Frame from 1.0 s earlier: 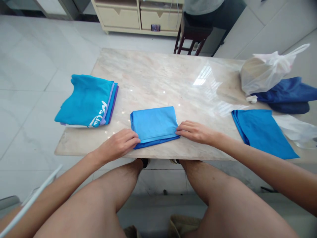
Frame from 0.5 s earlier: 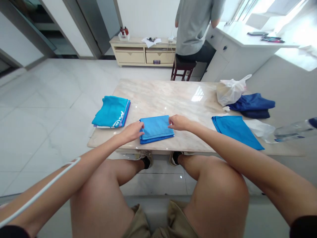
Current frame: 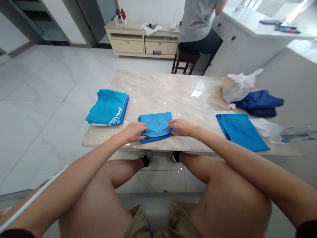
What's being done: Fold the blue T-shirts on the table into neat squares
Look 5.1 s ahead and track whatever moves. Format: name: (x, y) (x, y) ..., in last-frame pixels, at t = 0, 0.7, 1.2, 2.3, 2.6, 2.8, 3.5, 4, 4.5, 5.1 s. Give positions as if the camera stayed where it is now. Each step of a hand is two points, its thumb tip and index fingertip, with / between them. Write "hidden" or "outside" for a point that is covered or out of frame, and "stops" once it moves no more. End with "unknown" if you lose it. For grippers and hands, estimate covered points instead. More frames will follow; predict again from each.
blue T-shirt: (157, 127) (159, 127) (157, 129) (158, 130) (155, 129) (153, 131) (146, 125) (150, 131) (155, 131) (153, 119)
left hand: (144, 137)/(144, 134) (150, 131)/(152, 131) (153, 145)/(145, 140) (153, 127)/(152, 123) (153, 125)/(153, 121) (148, 127)/(149, 122) (132, 123)/(133, 119) (137, 139)/(143, 133) (150, 123)/(151, 123) (144, 125)/(148, 121)
right hand: (172, 133)/(170, 133) (170, 127)/(168, 126) (171, 139)/(171, 136) (168, 130)/(173, 130) (167, 135)/(166, 121) (163, 130)/(156, 123) (148, 117)/(150, 119) (141, 116)/(143, 119) (151, 124)/(157, 123) (154, 107)/(160, 110)

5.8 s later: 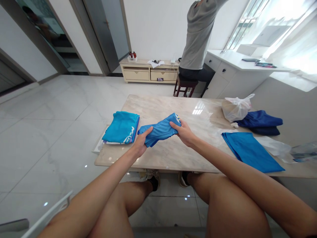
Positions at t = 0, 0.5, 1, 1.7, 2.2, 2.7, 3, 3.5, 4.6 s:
blue T-shirt: (160, 130) (138, 120) (117, 109) (121, 128) (118, 126) stops
blue T-shirt with chest logos: (251, 151) (251, 151) (251, 151) (251, 151) (251, 151) (251, 151) (251, 145) (251, 146) (194, 142)
right hand: (169, 122)/(171, 121) (162, 141)/(162, 141) (171, 142)/(171, 144) (167, 142)/(169, 143) (182, 145)/(181, 143) (234, 144)/(234, 140) (240, 151)/(241, 149) (258, 144)/(254, 144) (218, 103)/(214, 111)

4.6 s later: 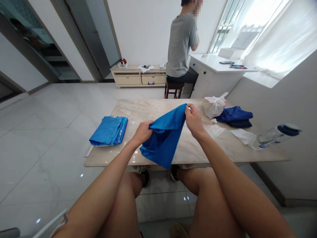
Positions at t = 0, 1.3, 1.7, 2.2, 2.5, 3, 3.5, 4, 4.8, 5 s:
blue T-shirt with chest logos: (164, 136) (163, 144) (168, 136) (162, 136) (154, 133) (169, 139) (177, 129) (176, 139) (182, 134) (182, 134)
left hand: (152, 129)/(156, 129) (163, 133)/(161, 133) (154, 135)/(149, 138) (137, 114)/(138, 116) (135, 112)/(137, 117) (148, 142)/(146, 139) (129, 121)/(131, 115) (145, 127)/(147, 128) (169, 136)/(167, 134) (169, 135)/(168, 130)
right hand: (183, 103)/(182, 109) (173, 131)/(171, 133) (185, 113)/(183, 115) (174, 121)/(178, 127) (185, 108)/(189, 118) (215, 99)/(208, 106) (249, 104)/(240, 107) (189, 125)/(188, 119) (177, 113)/(182, 123) (181, 111)/(185, 122)

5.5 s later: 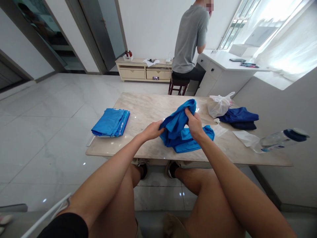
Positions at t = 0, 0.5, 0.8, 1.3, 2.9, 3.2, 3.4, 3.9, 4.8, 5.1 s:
blue T-shirt with chest logos: (181, 130) (178, 130) (177, 130) (176, 129) (160, 135) (159, 133) (158, 133) (157, 135) stops
left hand: (164, 129)/(166, 127) (159, 130)/(158, 130) (157, 130)/(158, 130) (155, 131)/(153, 133) (141, 113)/(139, 116) (138, 112)/(137, 115) (138, 112)/(138, 115) (140, 111)/(140, 114) (143, 114)/(141, 117) (140, 112)/(136, 120)
right hand: (185, 105)/(187, 117) (189, 105)/(189, 116) (187, 105)/(188, 116) (188, 105)/(189, 117) (186, 110)/(189, 115) (186, 112)/(189, 115) (187, 115)/(190, 115) unknown

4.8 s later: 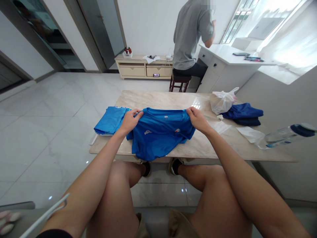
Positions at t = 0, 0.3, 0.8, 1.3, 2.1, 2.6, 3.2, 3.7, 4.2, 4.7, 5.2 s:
blue T-shirt with chest logos: (161, 133) (161, 134) (163, 136) (163, 136) (160, 140) (158, 141) (163, 144) (169, 144) (170, 124) (160, 132) (165, 165)
left hand: (146, 111)/(144, 115) (143, 110)/(139, 118) (154, 127)/(152, 125) (156, 128)/(146, 132) (146, 133)/(146, 134) (150, 139)/(151, 138) (146, 140)/(145, 139) (110, 136)/(110, 134) (22, 73)/(39, 78) outside/(31, 105) (122, 147)/(121, 149)
right hand: (185, 108)/(187, 115) (180, 114)/(181, 115) (180, 113)/(182, 114) (181, 112)/(183, 114) (174, 134)/(175, 125) (174, 133)/(174, 133) (182, 137)/(183, 139) (235, 123)/(229, 124) outside outside/(289, 76) (231, 129)/(222, 130)

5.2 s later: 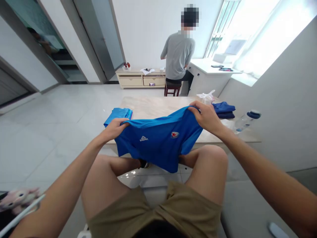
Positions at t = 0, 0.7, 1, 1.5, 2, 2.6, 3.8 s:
blue T-shirt with chest logos: (158, 138) (158, 138) (159, 128) (157, 127) (162, 123) (162, 130) (162, 130)
left hand: (131, 122)/(130, 127) (125, 133)/(122, 134) (121, 116)/(122, 118) (117, 107)/(115, 113) (137, 100)/(134, 104) (149, 118)/(147, 113) (151, 130)/(148, 128)
right hand: (189, 106)/(188, 108) (195, 109)/(192, 110) (197, 101)/(195, 104) (195, 105)/(199, 107) (186, 95)/(192, 98) (172, 116)/(172, 112) (183, 131)/(185, 135)

